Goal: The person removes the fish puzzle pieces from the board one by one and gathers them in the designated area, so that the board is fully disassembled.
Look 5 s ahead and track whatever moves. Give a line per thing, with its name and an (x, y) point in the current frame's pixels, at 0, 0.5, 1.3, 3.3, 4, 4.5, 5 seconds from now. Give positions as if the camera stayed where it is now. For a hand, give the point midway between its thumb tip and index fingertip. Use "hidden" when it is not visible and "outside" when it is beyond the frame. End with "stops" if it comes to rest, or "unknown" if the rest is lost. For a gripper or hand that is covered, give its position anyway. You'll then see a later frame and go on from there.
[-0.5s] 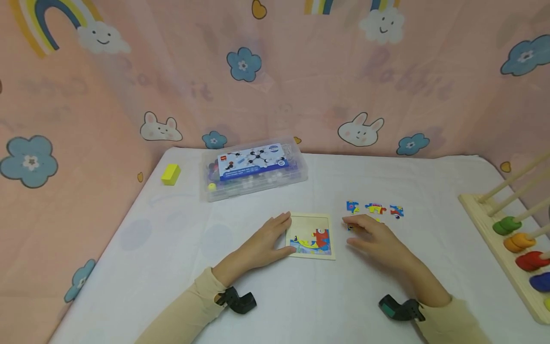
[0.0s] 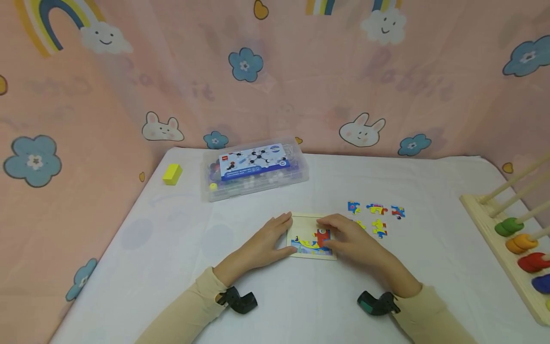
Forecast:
red fish-tail puzzle piece: (322, 237) (322, 237) (323, 237) (394, 228) (400, 229) stops
right hand: (327, 232) (325, 236) (327, 235) (401, 227) (404, 229) (405, 228) (389, 223)

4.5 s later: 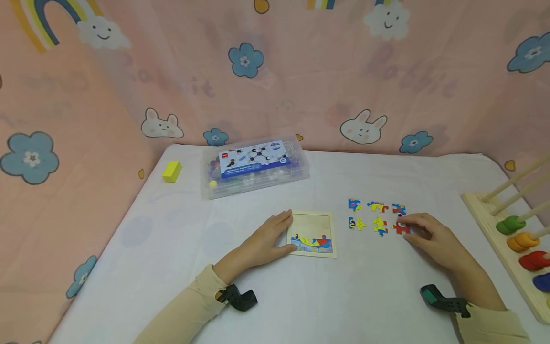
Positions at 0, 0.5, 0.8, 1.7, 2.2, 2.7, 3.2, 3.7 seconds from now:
right hand: (405, 226) (390, 222) (363, 223) (305, 238) (305, 241) (305, 240) stops

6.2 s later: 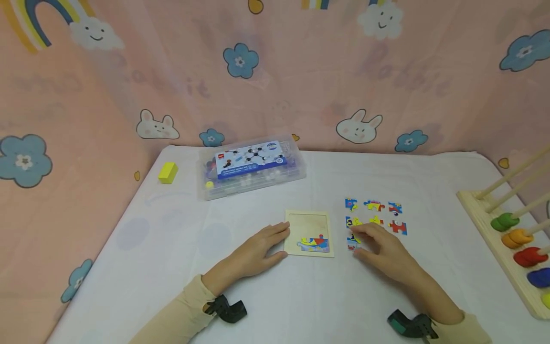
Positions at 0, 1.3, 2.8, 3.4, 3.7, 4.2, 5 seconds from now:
yellow and blue edge puzzle piece: (308, 245) (308, 245) (310, 242) (337, 236) (364, 236) (379, 245) (380, 248)
right hand: (358, 238) (311, 247) (313, 242) (339, 234) (364, 236) (381, 245) (382, 245)

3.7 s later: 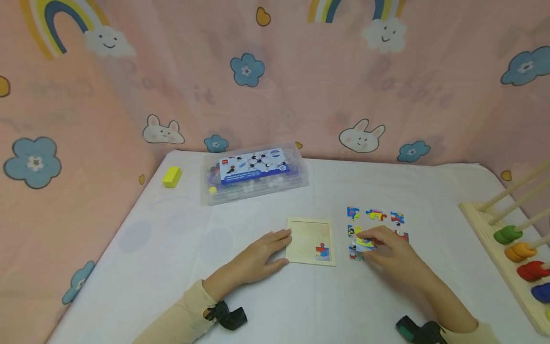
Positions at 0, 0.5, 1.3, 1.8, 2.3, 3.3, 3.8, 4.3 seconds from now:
yellow and blue edge puzzle piece: (365, 244) (381, 253) (382, 257) (382, 257) (382, 257) (382, 257) (382, 257) hidden
red and blue corner puzzle piece: (323, 252) (323, 252) (323, 252) (323, 252) (323, 252) (323, 251) (322, 252) (352, 247)
right hand: (366, 245) (383, 254) (384, 254) (365, 253) (334, 248) (328, 250) (328, 249) (355, 244)

